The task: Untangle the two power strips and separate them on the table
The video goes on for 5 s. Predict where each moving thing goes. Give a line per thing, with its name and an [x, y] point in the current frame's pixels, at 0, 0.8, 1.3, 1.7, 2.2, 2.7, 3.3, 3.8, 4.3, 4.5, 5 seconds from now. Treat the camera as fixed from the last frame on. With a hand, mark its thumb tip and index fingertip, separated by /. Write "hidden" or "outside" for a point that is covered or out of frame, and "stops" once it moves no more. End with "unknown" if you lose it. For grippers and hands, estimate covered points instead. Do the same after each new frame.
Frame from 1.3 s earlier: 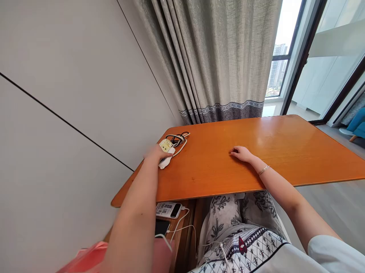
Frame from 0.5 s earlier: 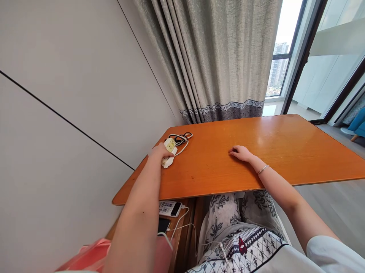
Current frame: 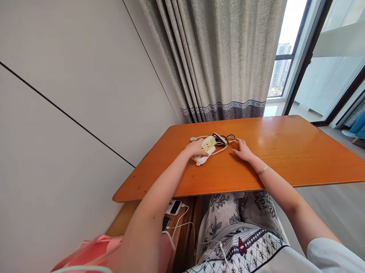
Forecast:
yellowed power strip with black cord: [209, 143] [210, 151] [207, 145] [209, 145] [209, 145] [212, 143] [210, 142] [201, 141] [199, 145] [200, 144] [213, 147]
white power strip with white cord: [203, 158] [210, 159] [209, 156] [209, 155] [210, 156] [211, 150] [210, 151] [220, 151] [218, 152] [219, 152] [218, 157]
left hand: [208, 156]/[205, 143] [233, 150]/[235, 139] [234, 150]/[234, 145] [237, 148]/[234, 144] [231, 149]/[233, 149] [229, 148]/[233, 144] [231, 144]/[232, 144] [209, 138]/[213, 138] [204, 141]/[209, 139] [208, 142]/[212, 140] [206, 131]/[211, 130]
right hand: [232, 150]/[234, 139] [237, 144]/[245, 135] [238, 142]/[245, 132] [237, 140]/[240, 135] [239, 138]/[240, 136] [244, 134]/[241, 138] [239, 141]/[239, 134] [243, 139]/[243, 136] [239, 139]/[236, 135] [234, 141]/[231, 138] [223, 142]/[228, 143]

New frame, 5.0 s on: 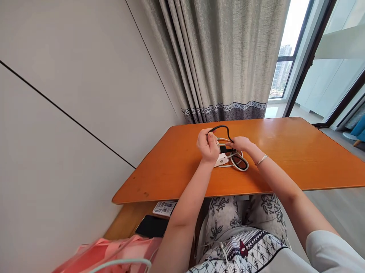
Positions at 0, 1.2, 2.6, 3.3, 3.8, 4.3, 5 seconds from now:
yellowed power strip with black cord: [216, 149] [221, 165] [231, 172] [230, 174] [239, 184] [239, 185] [236, 183]
white power strip with white cord: [221, 159] [209, 167] stops
left hand: [209, 133]/[214, 132] [212, 135]/[215, 142] [237, 147]/[237, 145] [232, 149]/[237, 151] [222, 142]/[222, 162] [202, 144]/[207, 154] [207, 143]/[212, 155]
right hand: [224, 144]/[230, 145] [259, 128]/[257, 130] [241, 167]/[237, 162] [252, 164]/[247, 162] [248, 146]/[240, 141] [241, 169]/[237, 164] [271, 125]/[264, 117]

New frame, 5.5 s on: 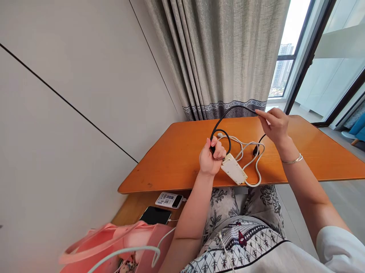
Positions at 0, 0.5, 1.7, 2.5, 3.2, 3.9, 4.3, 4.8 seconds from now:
yellowed power strip with black cord: [234, 169] [236, 169] [234, 167] [237, 173] [235, 183] [231, 170] [223, 161] [230, 172]
left hand: [207, 135]/[211, 147] [210, 136]/[214, 146] [208, 131]/[211, 147] [228, 137]/[227, 153] [233, 140]/[229, 158] [183, 134]/[190, 144] [191, 133]/[199, 149] [229, 149]/[227, 158]
right hand: [258, 115]/[252, 112] [258, 112]/[254, 111] [242, 153]/[247, 157] [234, 147]/[229, 133] [230, 147]/[243, 146] [242, 167]/[237, 157] [251, 163]/[240, 153] [244, 167]/[237, 168]

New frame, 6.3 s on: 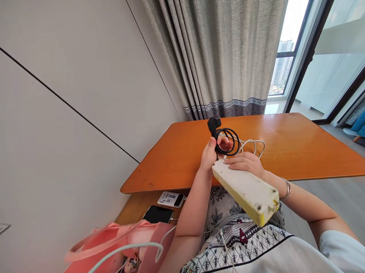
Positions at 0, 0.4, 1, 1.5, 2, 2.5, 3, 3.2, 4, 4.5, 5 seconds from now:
yellowed power strip with black cord: [244, 190] [240, 138] [238, 141] [245, 133] [252, 127] [280, 123] [276, 123] [276, 123] [277, 126] stops
left hand: [212, 130]/[217, 145] [216, 134]/[221, 149] [226, 137]/[234, 141] [231, 145]/[232, 140] [239, 143]/[236, 137] [234, 152]/[236, 150] [234, 154]/[238, 154] [235, 154]/[238, 155] [237, 155]/[239, 156] stops
right hand: [236, 174]/[226, 169] [242, 139]/[235, 133] [235, 143]/[234, 142] [242, 133]/[242, 133] [250, 125]/[250, 125] [275, 121]/[277, 122] [271, 123]/[274, 126] [271, 123]/[276, 128] [282, 126]/[287, 127] [284, 129]/[284, 129] [276, 128]/[277, 129]

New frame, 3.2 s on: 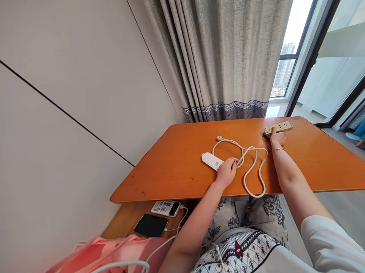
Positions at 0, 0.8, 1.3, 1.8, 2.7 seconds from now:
right hand: [274, 128]/[279, 133] [285, 131]/[290, 132] [287, 134]/[287, 135] [279, 133]/[280, 134] [272, 135]/[272, 135]

